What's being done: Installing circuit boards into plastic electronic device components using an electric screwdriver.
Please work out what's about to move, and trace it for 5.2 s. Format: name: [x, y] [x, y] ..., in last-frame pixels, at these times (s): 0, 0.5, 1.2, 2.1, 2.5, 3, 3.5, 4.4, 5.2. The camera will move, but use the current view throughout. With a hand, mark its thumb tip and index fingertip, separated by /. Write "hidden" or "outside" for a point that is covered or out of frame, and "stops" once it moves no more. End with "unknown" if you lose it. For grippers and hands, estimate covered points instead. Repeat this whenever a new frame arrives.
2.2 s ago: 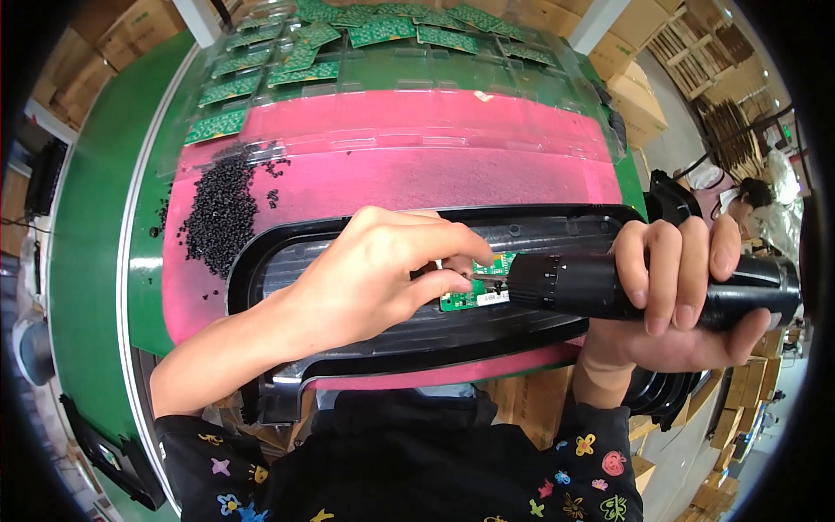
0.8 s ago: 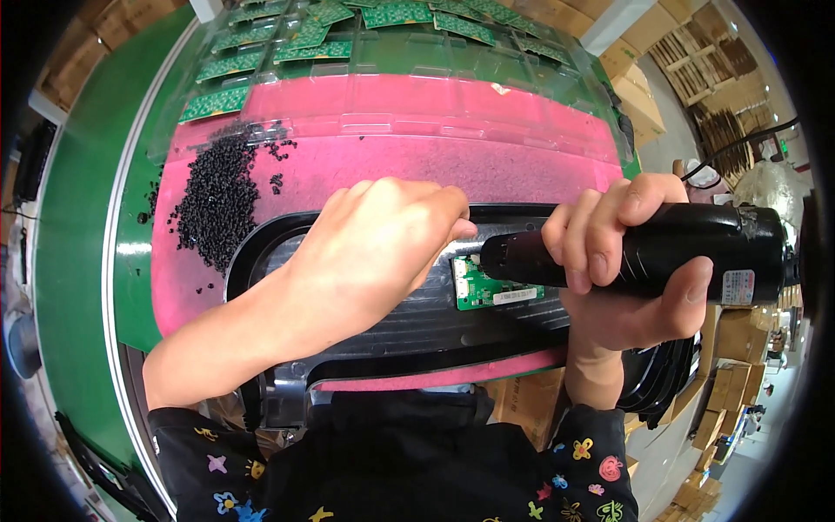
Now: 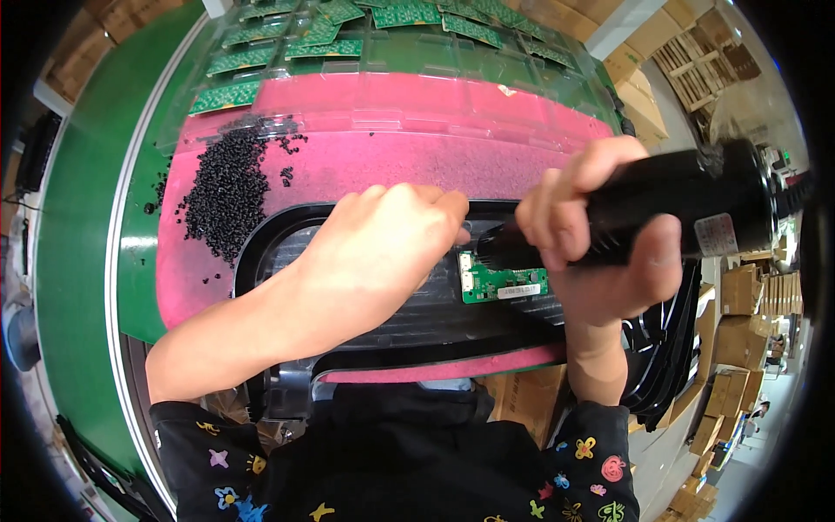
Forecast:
black electric screwdriver: [633, 213] [651, 281] [645, 304] [660, 320] [687, 282] [679, 278] [683, 277] [592, 145] [592, 145]
black plastic housing: [441, 300] [441, 300] [441, 300] [441, 300] [441, 300] [441, 300] [441, 300] [512, 284] [69, 286]
green circuit board: [502, 278] [502, 278] [502, 278] [502, 278] [502, 278] [502, 278] [502, 278] [478, 299] [59, 298]
left hand: [451, 237]/[437, 225] [472, 280]/[469, 254] [470, 234]/[475, 218] [475, 300]/[482, 274] [457, 283]/[473, 246] [451, 284]/[464, 252] [452, 275]/[463, 248] [250, 300]/[261, 277] [53, 330]/[56, 312]
right hand: [668, 233]/[578, 173] [769, 317]/[727, 250] [667, 418]/[612, 288] [745, 398]/[730, 322] [735, 321]/[681, 255] [730, 321]/[681, 255] [717, 310]/[663, 251] [729, 213]/[743, 202] [659, 269]/[666, 264]

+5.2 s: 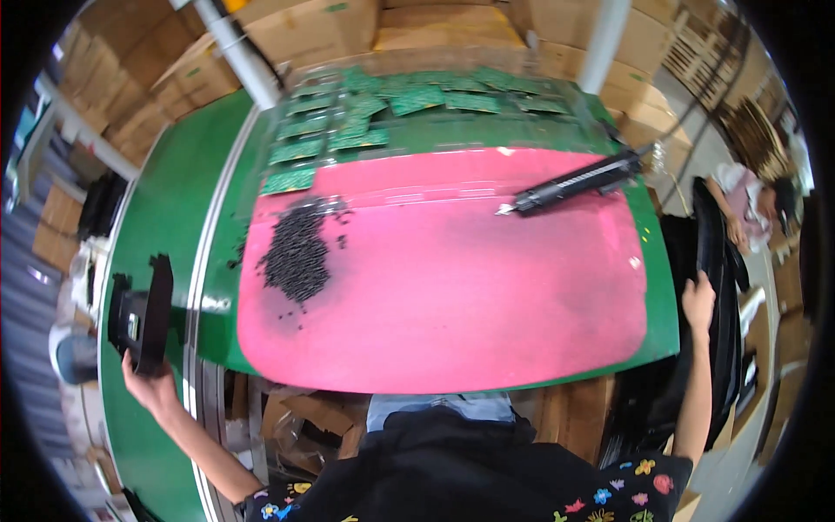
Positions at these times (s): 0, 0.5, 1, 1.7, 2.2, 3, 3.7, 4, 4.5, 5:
black electric screwdriver: [577, 183] [577, 183] [577, 183] [577, 183] [577, 183] [577, 183] [577, 183] [577, 183] [577, 181] [548, 134]
black plastic housing: [144, 320] [124, 340] stops
green circuit board: [134, 326] [128, 335] [119, 349] stops
black plastic housing: [710, 254] [740, 193] [427, 298] [428, 304] [432, 284] stops
green circuit board: hidden hidden hidden [393, 87] [362, 197] [503, 255] [487, 293] [488, 286] [485, 275] [485, 275]
left hand: [123, 350]/[128, 337] [144, 319]/[128, 316] outside/[390, 507] [319, 335]/[329, 338] [271, 233]/[236, 173] [454, 275]/[465, 209] [443, 316]/[453, 270] [447, 307]/[450, 255] [328, 228]/[335, 206] [334, 222]/[345, 208]
right hand: [691, 282]/[697, 275] [720, 303]/[733, 278] [484, 342]/[504, 321] [408, 120]/[379, 97] [503, 253]/[437, 183] [547, 280]/[554, 222] [533, 316]/[524, 262] [538, 315]/[534, 253] [622, 171]/[625, 143] [537, 105]/[533, 96]

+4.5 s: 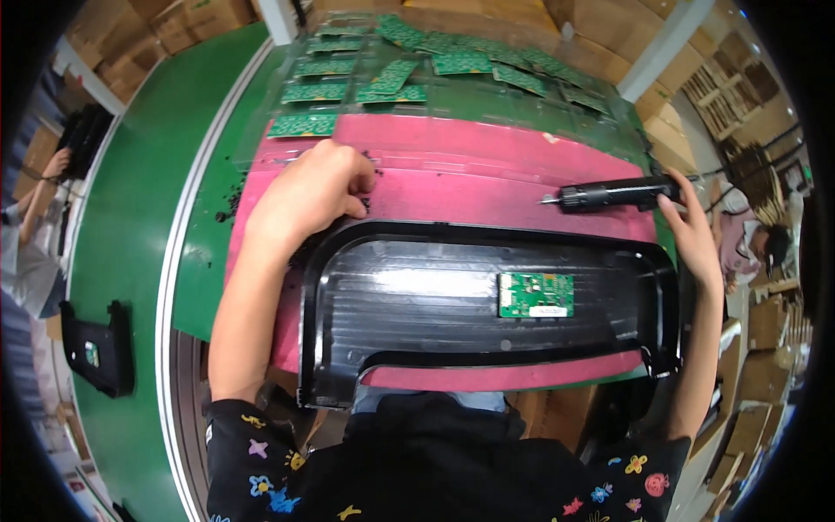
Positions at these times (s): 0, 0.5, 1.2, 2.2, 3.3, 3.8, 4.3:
black electric screwdriver: [617, 194] [631, 149] [631, 201] [658, 243] [671, 232] [661, 217] [669, 285]
left hand: [351, 208]/[361, 182] [358, 200]/[373, 185] [492, 227]/[497, 216] [504, 252]/[504, 242] [485, 303]/[485, 289] [482, 301]/[484, 289] [510, 303]/[515, 283]
right hand: [665, 198]/[671, 171] [623, 124]/[612, 109] [698, 213]/[666, 150] [721, 283]/[729, 225] [698, 247]/[667, 215] [664, 231]/[641, 201] [764, 297]/[734, 239]

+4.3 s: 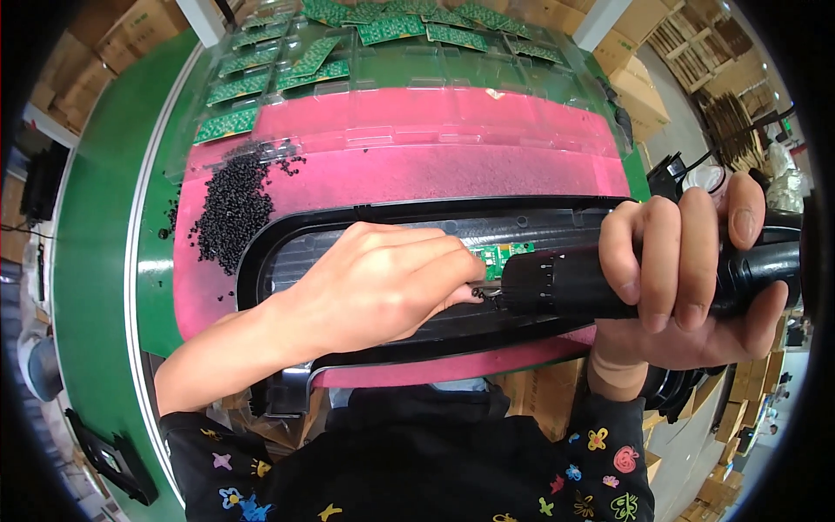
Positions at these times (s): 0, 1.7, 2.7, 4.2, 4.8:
black electric screwdriver: [652, 278] [595, 205] [615, 285] [584, 302] [616, 307]
left hand: [458, 297]/[460, 275] [429, 241]/[405, 241] [450, 304]/[429, 281] [424, 277]/[423, 266] [443, 302]/[441, 279]
right hand: [779, 300]/[743, 219] [636, 191]/[575, 152] [737, 330]/[710, 250] [592, 409]/[578, 288] [714, 381]/[707, 286]

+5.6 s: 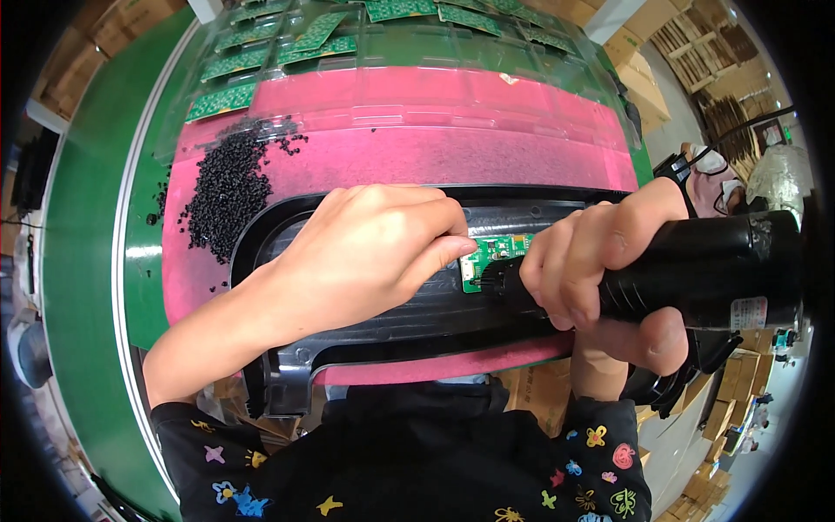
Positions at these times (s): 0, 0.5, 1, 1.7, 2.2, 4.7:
black electric screwdriver: [646, 274] [637, 302] [638, 291] [665, 316] [704, 275] [608, 148]
black plastic housing: [441, 298] [441, 298] [441, 298] [441, 298] [441, 298] [78, 285]
left hand: [458, 247]/[448, 234] [457, 244]/[441, 229] [456, 248]/[443, 232] [463, 290]/[464, 267] [447, 325]/[460, 222] [66, 324]/[65, 318]
right hand: [673, 333]/[628, 224] [644, 397]/[626, 287] [589, 390]/[573, 265] [745, 384]/[740, 289] [729, 305]/[697, 229] [781, 281]/[777, 279]

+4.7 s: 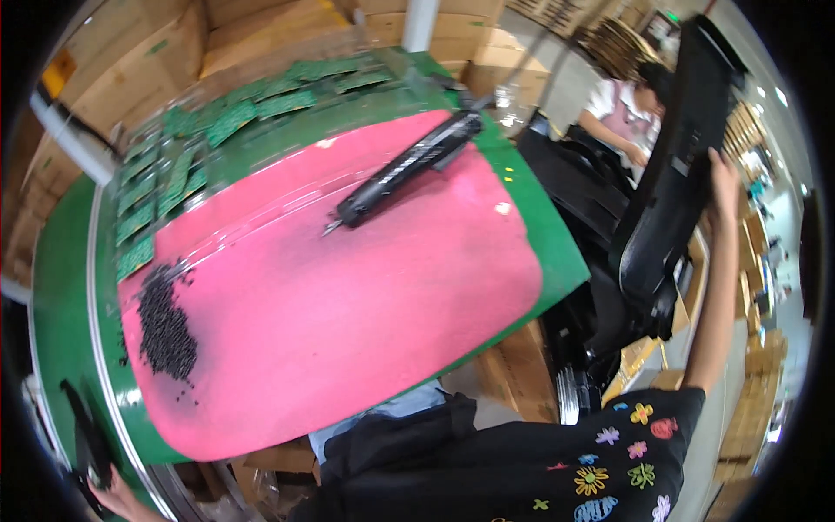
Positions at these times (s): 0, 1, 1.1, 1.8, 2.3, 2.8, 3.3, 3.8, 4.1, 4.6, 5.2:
black electric screwdriver: [408, 167] [408, 167] [408, 167] [408, 167] [408, 167] [408, 167] [408, 167] [408, 167] [408, 167] [408, 167] [374, 140]
black plastic housing: [89, 441] [102, 493] stops
black plastic housing: [678, 170] [327, 317] [331, 314] [347, 343] stops
green circuit board: hidden [126, 215] [126, 215] [127, 221] [278, 312] [295, 295] [318, 274] [335, 291] [336, 290] [322, 293] [322, 293]
left hand: [92, 475]/[88, 470] [238, 308]/[222, 300] [239, 305]/[224, 299] [168, 285]/[112, 249] [253, 332]/[267, 304] [298, 303]/[307, 284] [297, 323]/[296, 255] [315, 338]/[307, 284] [312, 334]/[306, 282] [284, 309]/[269, 260] [190, 266]/[182, 256]
right hand: [706, 146]/[701, 148] [277, 207]/[236, 191] [245, 179]/[207, 173] [243, 246]/[160, 211] [344, 458]/[275, 469] [352, 308]/[317, 242] [377, 283]/[358, 226] [385, 296]/[367, 250] [386, 296]/[366, 249] [387, 303]/[353, 228] [390, 97]/[406, 57]

